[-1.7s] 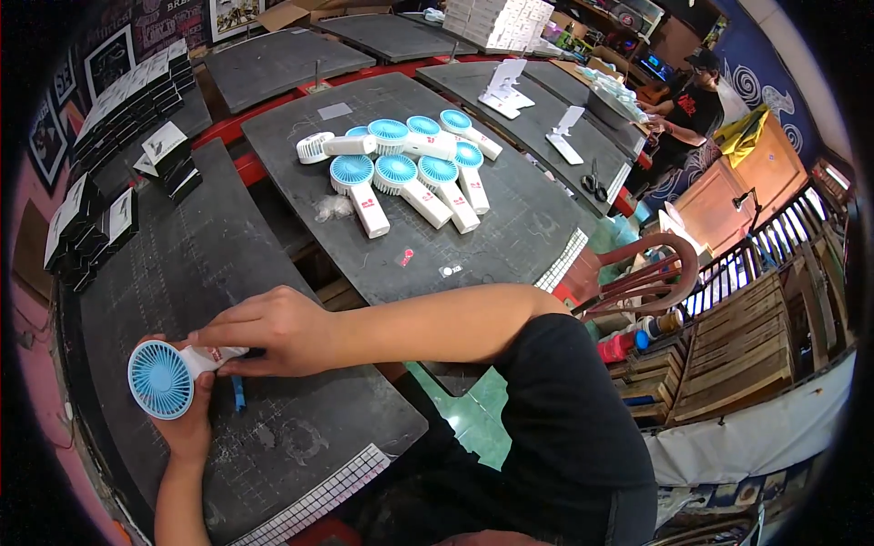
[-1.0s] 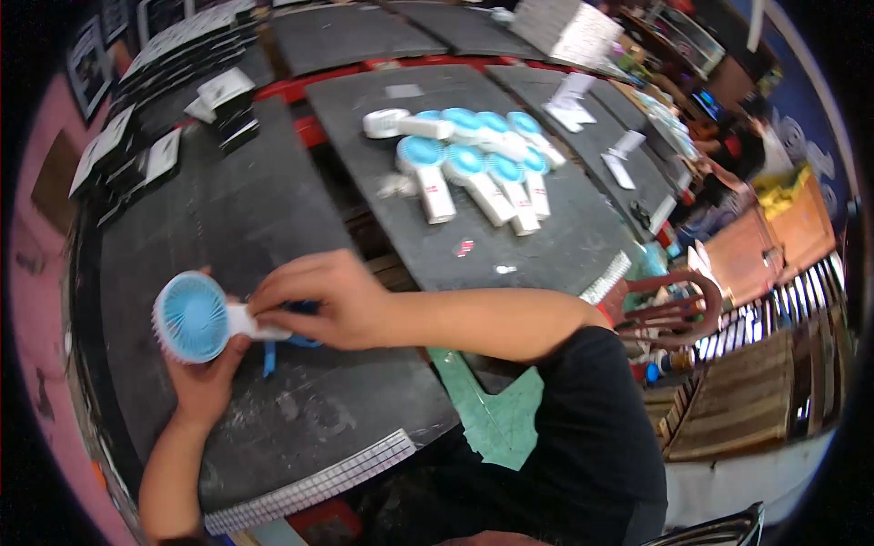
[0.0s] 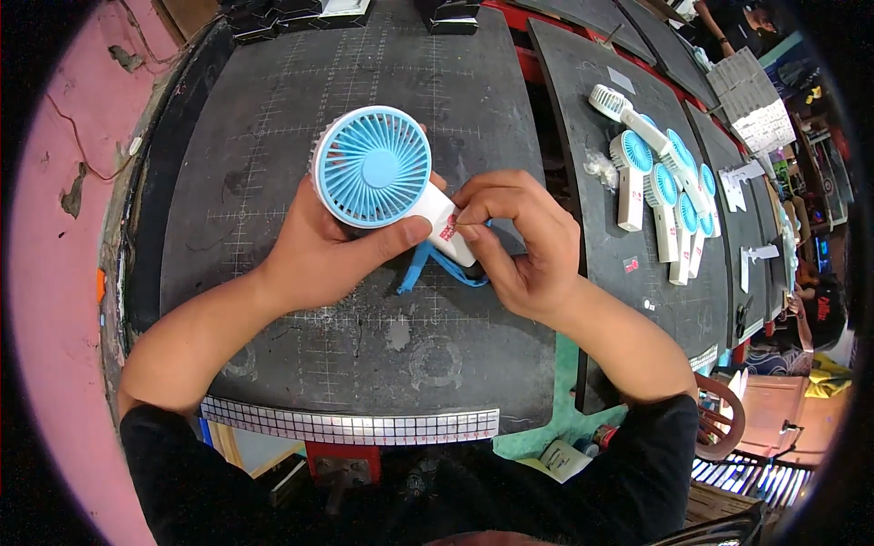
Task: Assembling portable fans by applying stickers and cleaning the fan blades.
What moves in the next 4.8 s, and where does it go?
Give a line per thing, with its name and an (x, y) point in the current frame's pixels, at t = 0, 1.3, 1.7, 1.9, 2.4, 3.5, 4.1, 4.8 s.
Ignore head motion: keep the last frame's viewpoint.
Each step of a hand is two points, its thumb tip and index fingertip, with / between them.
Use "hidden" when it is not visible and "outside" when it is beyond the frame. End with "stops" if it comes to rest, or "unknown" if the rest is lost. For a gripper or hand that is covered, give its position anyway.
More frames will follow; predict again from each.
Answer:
white and blue portable fan: hidden (384, 166) (381, 161) (375, 158) (333, 119) (353, 121) (354, 118) (366, 120)
small clear sticker film: hidden (458, 220) (456, 222) (453, 222) (460, 193) hidden hidden hidden
right hand: (462, 229)/(471, 212) (465, 229)/(470, 216) (471, 227)/(470, 222) (460, 232)/(469, 222) (491, 208)/(494, 203) (596, 166)/(598, 170) (599, 194)/(595, 157) (512, 151)/(519, 121)

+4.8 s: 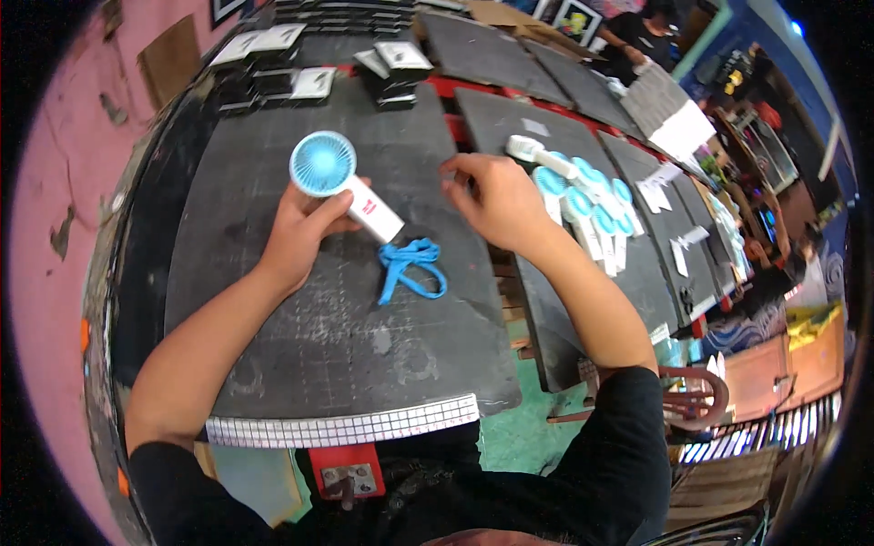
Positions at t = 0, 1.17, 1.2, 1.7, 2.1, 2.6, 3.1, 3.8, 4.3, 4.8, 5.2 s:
white and blue portable fan: (341, 183) (356, 205) (360, 202) (362, 198) (364, 198) (368, 199) (365, 200) (362, 196) (328, 204) (342, 231) (376, 264)
blue cloth strip: (410, 266) (386, 257) (391, 253) (396, 250) (400, 248) (402, 252) (410, 230) (402, 238) (417, 216) (404, 222) (415, 208)
left hand: (345, 193)/(349, 174) (371, 224)/(359, 188) (370, 224)/(359, 188) (369, 218)/(360, 186) (375, 218)/(364, 184) (376, 217)/(364, 184) (375, 214)/(362, 181) (376, 210)/(365, 182) (334, 183)/(353, 184) (309, 182)/(379, 178) (361, 227)/(395, 213)
right hand: (448, 198)/(452, 175) (405, 257)/(393, 243) (405, 257)/(395, 241) (409, 252)/(396, 238) (412, 245)/(398, 230) (411, 250)/(398, 235) (416, 232)/(406, 215) (411, 234)/(401, 217) (425, 210)/(421, 194) (424, 240)/(406, 210) (412, 280)/(418, 244)

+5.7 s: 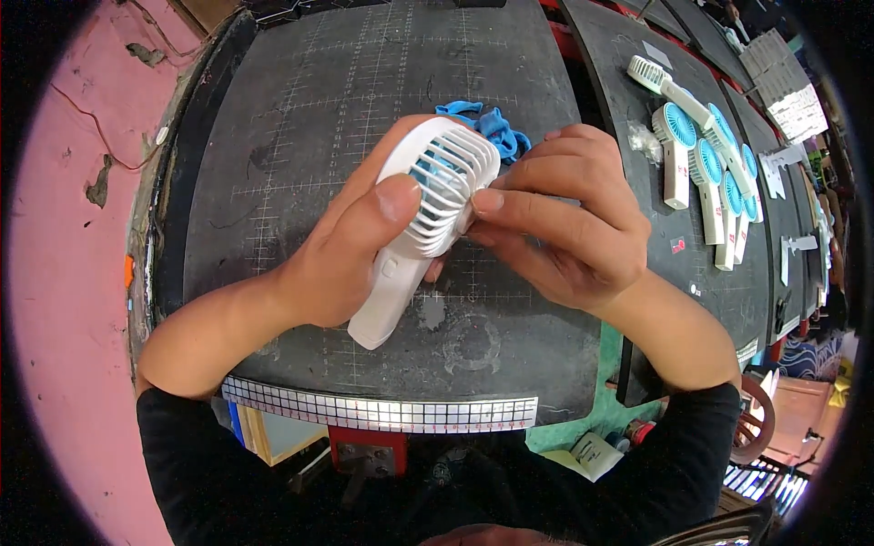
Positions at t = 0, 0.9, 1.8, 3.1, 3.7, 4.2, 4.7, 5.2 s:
white and blue portable fan: (421, 221) (423, 229) (452, 198) (462, 206) (459, 200) (459, 202) (458, 202) (445, 206)
left hand: (398, 172)/(464, 141) (421, 154)/(474, 191) (479, 239)/(427, 110) (492, 258)/(430, 123) (461, 214)/(454, 113) (451, 211)/(465, 106) (441, 212)/(463, 104) (458, 228)/(461, 108)
right hand: (488, 235)/(479, 199) (491, 219)/(499, 196) (513, 201)/(533, 176) (513, 200)/(537, 181) (512, 189)/(575, 157) (515, 188)/(589, 160) (513, 194)/(567, 156) (498, 225)/(541, 201)

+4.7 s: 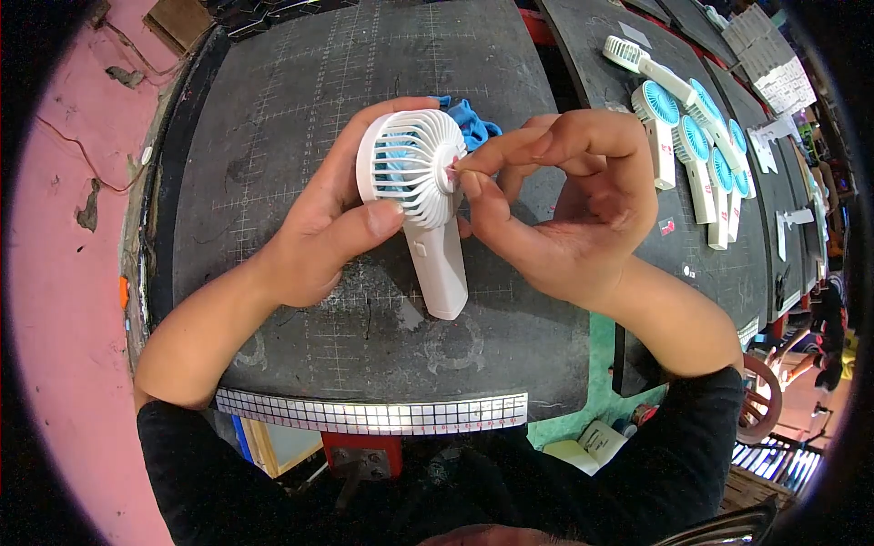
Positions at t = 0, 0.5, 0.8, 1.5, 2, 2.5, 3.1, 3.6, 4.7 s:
white and blue portable fan: (421, 199) (404, 205) (401, 206) (402, 204) (398, 207) (384, 226) stops
left hand: (400, 211)/(423, 99) (411, 227)/(419, 103) (411, 230)/(419, 107) (411, 224)/(417, 109) (412, 270)/(399, 106) (400, 296)/(400, 136) (423, 301)/(407, 138) (423, 314)/(392, 146) (417, 315)/(385, 148)
right hand: (476, 187)/(527, 141) (464, 220)/(498, 191) (462, 228)/(431, 204) (457, 227)/(441, 200) (456, 220)/(455, 167) (447, 248)/(439, 218) (460, 228)/(462, 207) (467, 229)/(462, 215) (462, 248)/(452, 232)

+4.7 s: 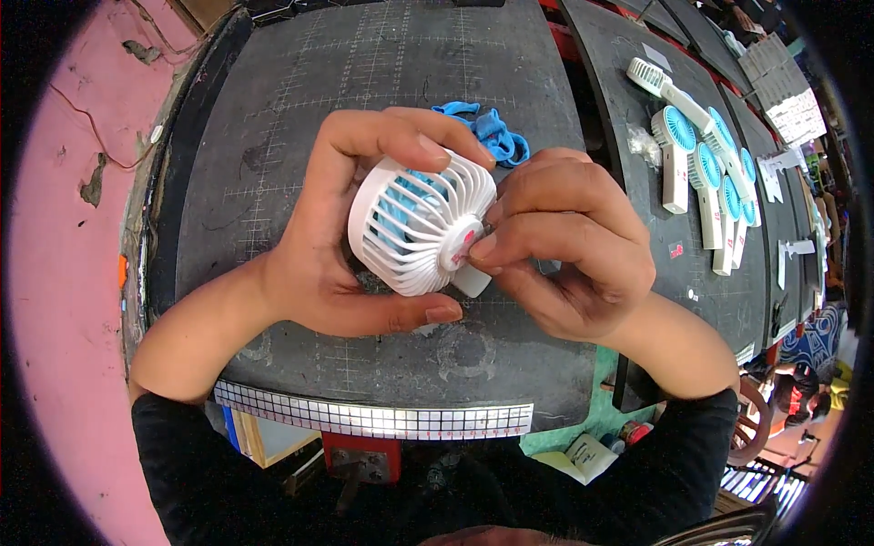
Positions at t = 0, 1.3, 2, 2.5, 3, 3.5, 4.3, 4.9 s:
white and blue portable fan: (425, 228) (419, 227) (417, 223) (414, 221) (412, 223) (414, 206) (409, 151) (408, 156)
left hand: (441, 323)/(436, 155) (435, 324)/(428, 153) (433, 323)/(427, 147) (435, 318)/(424, 146) (434, 318)/(423, 145) (422, 318)/(412, 128) (375, 89)/(413, 69) (376, 91)/(421, 69)
right hand: (490, 260)/(488, 245) (483, 276)/(479, 254) (481, 279)/(476, 255) (478, 282)/(473, 258) (477, 288)/(471, 265) (476, 279)/(477, 263) (653, 152)/(652, 148) (643, 148)/(649, 123)

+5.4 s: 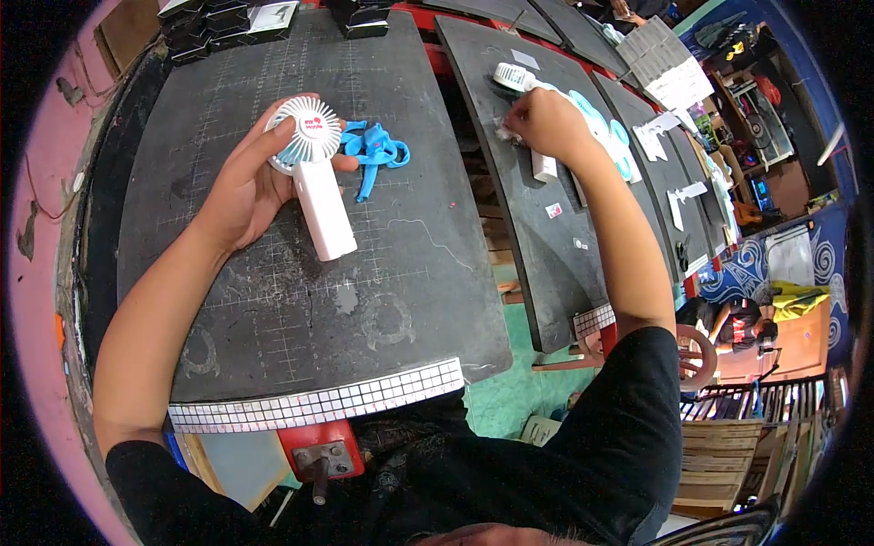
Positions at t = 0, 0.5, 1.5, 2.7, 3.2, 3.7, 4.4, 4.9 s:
white and blue portable fan: (313, 167) (310, 170) (313, 168) (315, 209) stops
blue cloth strip: (374, 150) (374, 150) (374, 150) (342, 175) (358, 176) (328, 184) (368, 165) (342, 180)
left hand: (287, 116)/(319, 99) (285, 117)/(315, 101) (289, 118)/(323, 97) (294, 127)/(331, 134) (301, 124)/(338, 137) (302, 121)/(338, 133) (313, 123)/(346, 135) (314, 128)/(346, 138)
right hand: (516, 124)/(518, 120) (509, 136)/(510, 139) (533, 113)/(520, 77) (365, 183)/(343, 154) (368, 185)/(350, 156) (368, 179)/(339, 168) (388, 159)/(362, 144) (377, 180)/(348, 169)

